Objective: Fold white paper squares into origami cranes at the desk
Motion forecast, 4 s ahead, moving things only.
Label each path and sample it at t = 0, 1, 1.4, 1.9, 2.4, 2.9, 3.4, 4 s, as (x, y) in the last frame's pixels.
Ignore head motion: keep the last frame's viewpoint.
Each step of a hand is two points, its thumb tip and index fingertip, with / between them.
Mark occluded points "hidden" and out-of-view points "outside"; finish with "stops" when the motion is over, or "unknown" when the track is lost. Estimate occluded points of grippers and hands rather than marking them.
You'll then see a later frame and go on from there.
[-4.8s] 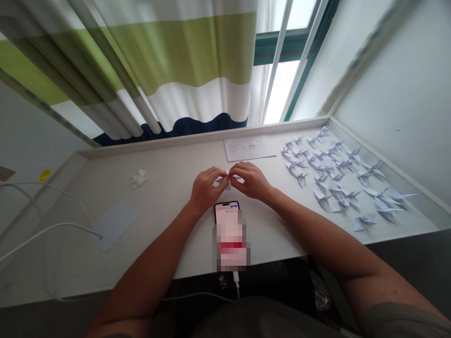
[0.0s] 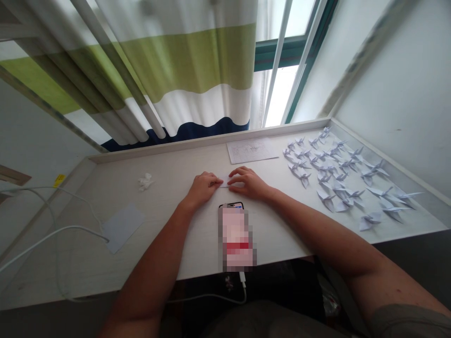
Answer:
left hand: (220, 183)/(225, 184) (219, 186)/(223, 187) (221, 188)/(225, 190) (223, 188)/(227, 191) (227, 192)/(232, 194) (228, 192)/(232, 194) (224, 189)/(231, 188) (224, 191)/(231, 193)
right hand: (229, 188)/(228, 187) (229, 181)/(230, 183) (227, 178)/(230, 182) (231, 179)/(230, 182) stops

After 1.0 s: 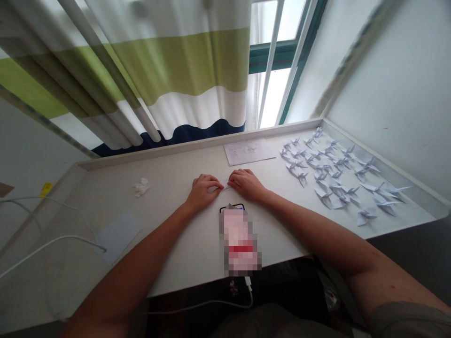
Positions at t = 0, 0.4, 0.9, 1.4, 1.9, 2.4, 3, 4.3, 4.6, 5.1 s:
left hand: (219, 189)/(223, 190) (221, 190)/(225, 192) (223, 191)/(227, 193) (227, 194)/(233, 196) (228, 194)/(232, 195) (224, 191)/(231, 190) (224, 194)/(232, 195) (224, 196)/(234, 193) stops

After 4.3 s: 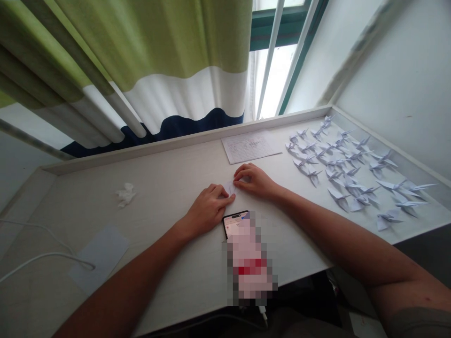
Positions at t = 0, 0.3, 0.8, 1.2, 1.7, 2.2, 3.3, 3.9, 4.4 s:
left hand: (226, 204)/(237, 199) (226, 201)/(237, 196) (226, 202)/(236, 198) (227, 202)/(237, 199) (229, 198)/(227, 186) (231, 202)/(223, 192) (234, 201)/(233, 197) stops
right hand: (235, 183)/(235, 185) (235, 184)/(235, 185) (233, 186)/(237, 188) (237, 188)/(240, 190) (235, 189)/(233, 182) (233, 194)/(236, 191) (228, 188)/(233, 186) stops

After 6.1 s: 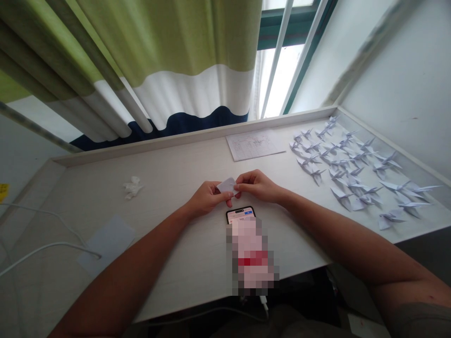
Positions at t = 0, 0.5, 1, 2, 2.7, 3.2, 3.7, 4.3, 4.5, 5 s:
partly folded white origami paper: (227, 187) (225, 182) (228, 186) (229, 188) (233, 188) stops
left hand: (237, 195)/(234, 200) (236, 189)/(234, 192) (235, 190)/(233, 197) (237, 196)/(232, 204) (234, 191)/(233, 192) (234, 186)/(236, 188) (229, 181)/(234, 191) (235, 188)/(232, 190) (235, 186)/(233, 189) (238, 191)/(233, 188)
right hand: (233, 189)/(235, 192) (235, 185)/(230, 183) (241, 181)/(240, 180) (237, 187)/(235, 188) (234, 189)/(229, 182) (237, 184)/(224, 174) (235, 180)/(234, 181) (237, 180)/(235, 184) (237, 180)/(237, 183) (234, 177)/(232, 180)

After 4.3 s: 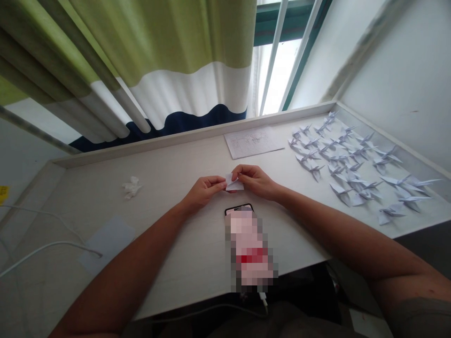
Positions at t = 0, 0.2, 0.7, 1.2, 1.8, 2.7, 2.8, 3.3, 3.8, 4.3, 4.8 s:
partly folded white origami paper: (234, 183) (233, 182) (232, 182) (231, 181) (231, 181) (233, 184) (233, 185) (232, 185) (233, 185) (233, 180) (229, 176)
left hand: (232, 186)/(230, 188) (233, 183)/(231, 187) (236, 189)/(231, 185) (236, 188)/(234, 187) (237, 188)/(232, 189) (230, 181)/(225, 180) (231, 182)/(226, 181) (232, 183)/(222, 176) (229, 182)/(227, 182) (231, 180)/(228, 184) (233, 179)/(233, 189)
right hand: (235, 178)/(233, 182) (235, 177)/(234, 181) (231, 175)/(229, 178) (231, 181)/(232, 178) (230, 181)/(229, 173) (228, 186)/(232, 187) (228, 187)/(233, 188) (228, 185)/(233, 189) (229, 184)/(234, 188) (230, 179)/(232, 183) (230, 176)/(232, 167)

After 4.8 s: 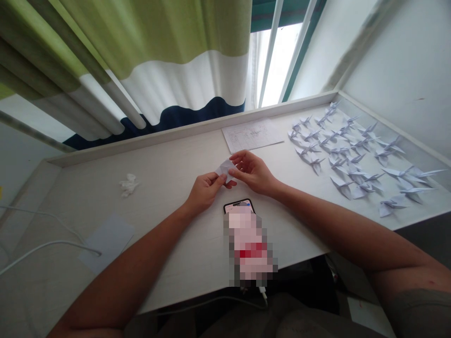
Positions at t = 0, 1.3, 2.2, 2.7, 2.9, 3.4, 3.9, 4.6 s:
left hand: (231, 174)/(231, 184) (233, 176)/(231, 186) (237, 183)/(236, 190) (236, 184)/(237, 192) (237, 184)/(238, 194) (237, 182)/(238, 192) (235, 177)/(236, 185) (230, 172)/(226, 177)
right hand: (228, 172)/(229, 161) (228, 170)/(235, 166) (225, 175)/(229, 181) (226, 173)/(230, 179) (227, 171)/(231, 178) (228, 165)/(231, 175) (228, 164)/(231, 177) (226, 174)/(231, 181)

